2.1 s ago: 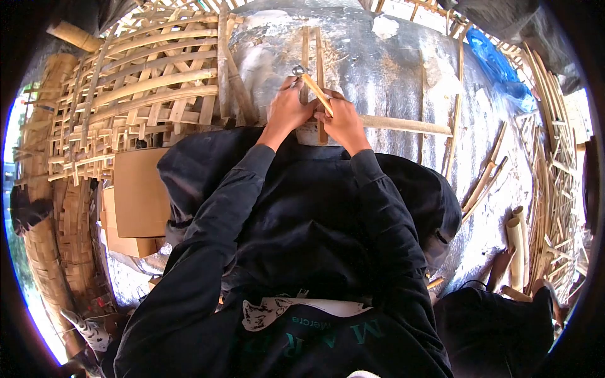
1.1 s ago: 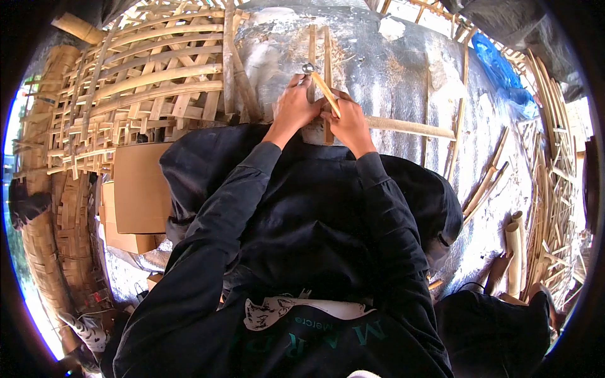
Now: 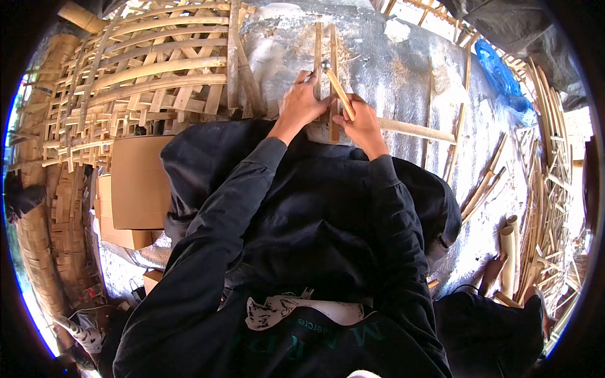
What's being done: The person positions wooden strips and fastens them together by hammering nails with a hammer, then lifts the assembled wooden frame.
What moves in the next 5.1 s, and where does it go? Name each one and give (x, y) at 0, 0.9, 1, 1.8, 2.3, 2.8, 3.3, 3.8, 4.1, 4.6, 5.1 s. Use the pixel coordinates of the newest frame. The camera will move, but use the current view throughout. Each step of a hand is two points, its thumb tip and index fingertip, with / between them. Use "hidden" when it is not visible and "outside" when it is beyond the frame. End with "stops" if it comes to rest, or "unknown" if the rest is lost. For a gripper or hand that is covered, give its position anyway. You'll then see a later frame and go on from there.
hammer with wooden handle: (337, 87) (334, 103) (335, 104) (331, 101) (329, 100) (329, 98) (329, 98) (331, 99) (330, 99) (332, 97) (384, 80)
left hand: (335, 97)/(317, 69) (326, 97)/(316, 78) (324, 97)/(317, 77) (312, 90)/(313, 72) (299, 89)/(302, 83) (308, 101)/(305, 99) (322, 111)/(323, 106) (330, 110)/(332, 104) (319, 105)/(315, 90) (323, 108)/(319, 94) (323, 93)/(322, 88)
right hand: (334, 118)/(349, 117) (336, 124)/(347, 119) (336, 124)/(347, 120) (333, 120)/(339, 105) (337, 120)/(340, 104) (334, 119)/(343, 108) (341, 120)/(343, 110) (342, 120)/(346, 112) (337, 119)/(342, 102) (335, 119)/(342, 103) (367, 104)/(375, 101)

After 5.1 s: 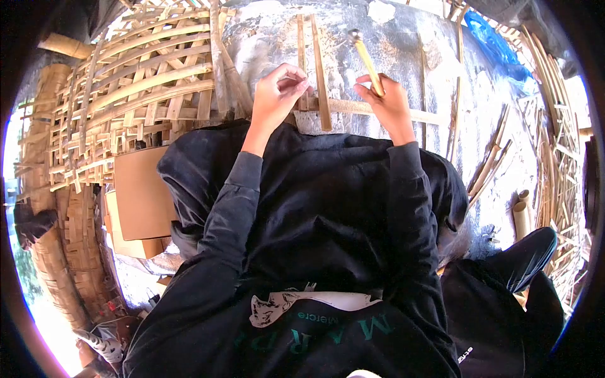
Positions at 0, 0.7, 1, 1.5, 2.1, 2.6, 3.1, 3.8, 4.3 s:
hammer with wooden handle: (367, 61) (367, 76) (361, 79) (359, 80) (355, 83) (332, 96) (337, 95) stops
left hand: (305, 83)/(304, 79) (326, 96)/(323, 91) stops
right hand: (353, 89)/(361, 84) (355, 100)/(362, 102) (350, 101)/(359, 106) (349, 102)/(357, 107) (338, 109)/(351, 115) (321, 122)/(330, 117) (323, 122)/(331, 116) (323, 125)/(330, 118) (324, 123)/(333, 122)

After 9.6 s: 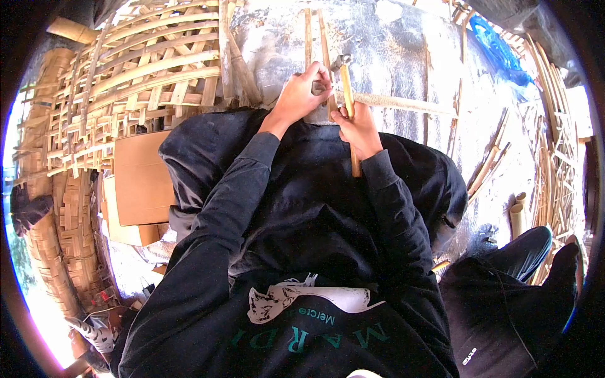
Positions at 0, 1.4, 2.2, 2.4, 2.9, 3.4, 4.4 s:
left hand: (333, 91)/(325, 79) (332, 92)/(325, 78) (332, 93)/(322, 77) (332, 93)/(322, 77) (330, 93)/(320, 78) (331, 93)/(322, 78) (318, 108)/(334, 89)
right hand: (332, 113)/(341, 111) (352, 117)/(361, 122) (356, 115)/(359, 109) (353, 119)/(356, 113) (357, 115)/(360, 111) (356, 120)/(360, 118) (335, 116)/(346, 112)

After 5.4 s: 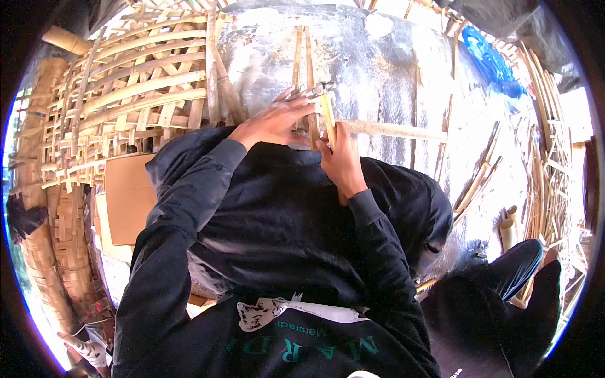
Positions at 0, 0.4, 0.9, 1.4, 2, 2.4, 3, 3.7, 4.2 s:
hammer with wooden handle: (327, 113) (327, 113) (326, 113) (332, 121) (325, 127) (330, 125) (326, 104) (340, 102) (331, 108)
left hand: (306, 143)/(315, 108) (301, 151)/(318, 104) (308, 150)/(319, 104) (309, 151)/(318, 107) (309, 154)/(322, 106) (310, 154)/(323, 102) (309, 153)/(324, 102) (315, 135)/(318, 110) (316, 127)/(317, 115)
right hand: (319, 141)/(328, 135) (318, 141)/(328, 136) (318, 139)/(327, 135) (336, 142)/(343, 145) (335, 144)/(341, 144) (335, 146)/(344, 147) (319, 125)/(329, 124) (322, 123)/(339, 131) (315, 132)/(332, 134)

